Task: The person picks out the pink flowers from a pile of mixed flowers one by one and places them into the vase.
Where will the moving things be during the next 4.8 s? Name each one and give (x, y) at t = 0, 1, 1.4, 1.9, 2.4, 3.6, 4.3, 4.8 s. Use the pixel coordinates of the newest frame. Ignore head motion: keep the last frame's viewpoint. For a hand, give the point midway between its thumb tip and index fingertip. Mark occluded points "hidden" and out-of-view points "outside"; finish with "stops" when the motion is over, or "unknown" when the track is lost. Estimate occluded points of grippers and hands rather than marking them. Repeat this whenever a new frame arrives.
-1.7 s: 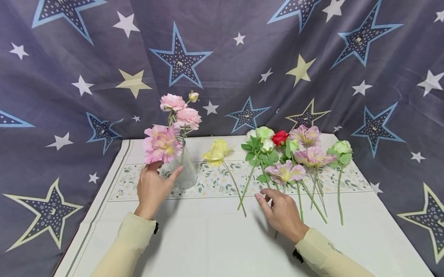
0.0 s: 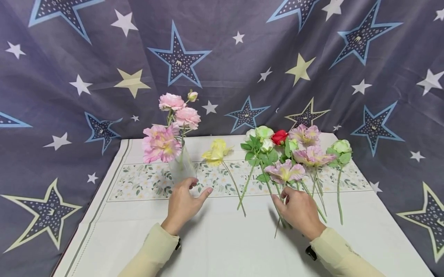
pink iris flower: (285, 172) (285, 172) (285, 173) (274, 163) (267, 155) (247, 149) (233, 151) (224, 155)
left hand: (200, 185) (208, 191) (209, 192) (209, 191) (211, 191) (221, 187) (231, 184) (233, 178)
right hand: (271, 198) (277, 210) (278, 210) (276, 202) (269, 195) (253, 189) (244, 190) (239, 193)

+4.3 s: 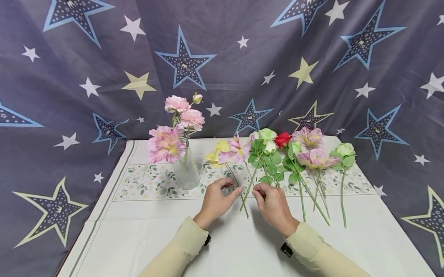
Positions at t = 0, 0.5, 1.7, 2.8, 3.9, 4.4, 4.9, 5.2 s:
pink iris flower: (237, 152) (227, 156) (222, 153) (202, 138) (170, 114) (157, 105) (158, 107) (175, 117)
left hand: (234, 185) (236, 179) (230, 175) (206, 159) (179, 132) (170, 124) (168, 126) (173, 137)

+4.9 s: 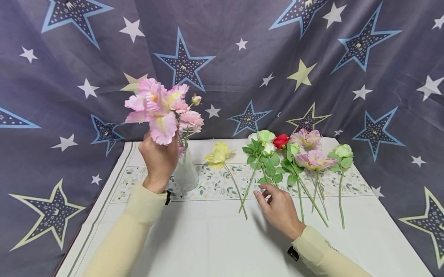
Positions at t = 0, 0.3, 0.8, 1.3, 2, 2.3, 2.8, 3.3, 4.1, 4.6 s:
pink iris flower: (157, 109) (174, 118) (183, 137) (185, 142) stops
left hand: (167, 127) (172, 138) (178, 146) (180, 160) (190, 171) (196, 174) (204, 179) (208, 183) stops
right hand: (250, 189) (250, 189) (249, 189) (249, 188) (254, 187) (256, 186) (263, 185) (273, 183) (299, 181) (312, 192)

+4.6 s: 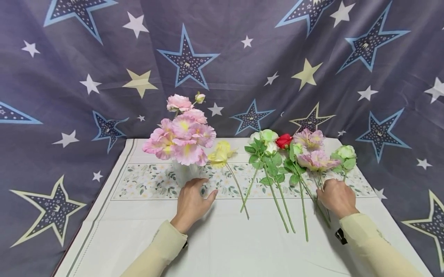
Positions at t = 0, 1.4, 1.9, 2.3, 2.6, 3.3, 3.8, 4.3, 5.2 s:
pink iris flower: (318, 161) (313, 152) (307, 145) (300, 141) (296, 142) (283, 144) (274, 145) (264, 147) (244, 153)
left hand: (208, 185) (209, 186) (210, 187) (211, 186) (211, 186) (214, 186) (217, 187) (222, 187) (231, 187)
right hand: (315, 193) (318, 190) (311, 183) (303, 182) (298, 184) (287, 187) (279, 188) (269, 191) (256, 197)

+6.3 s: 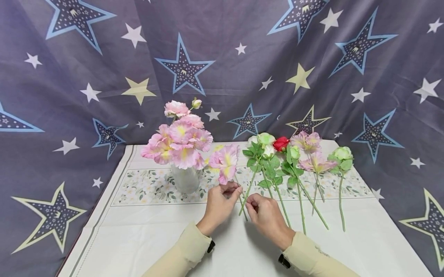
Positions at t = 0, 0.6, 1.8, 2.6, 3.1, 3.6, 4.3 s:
pink iris flower: (225, 162) (226, 163) (183, 167) (142, 150) (125, 140) (140, 142) (164, 140)
left hand: (236, 187) (234, 188) (190, 182) (159, 165) (150, 155) (160, 147) (171, 147)
right hand: (241, 204) (240, 203) (246, 195) (251, 194) stops

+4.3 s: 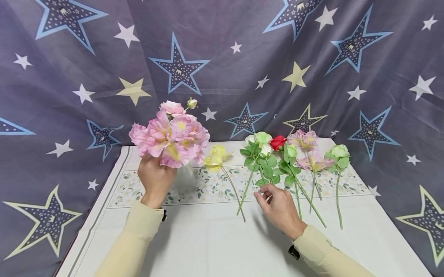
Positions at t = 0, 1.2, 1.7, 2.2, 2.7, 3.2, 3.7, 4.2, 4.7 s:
pink iris flower: (160, 141) (163, 152) stops
left hand: (166, 148) (172, 172) (189, 177) (199, 184) (203, 190) (205, 193) stops
right hand: (251, 193) (252, 191) (255, 191) (259, 188) (268, 183) (282, 176) (297, 171) (307, 170) (310, 179)

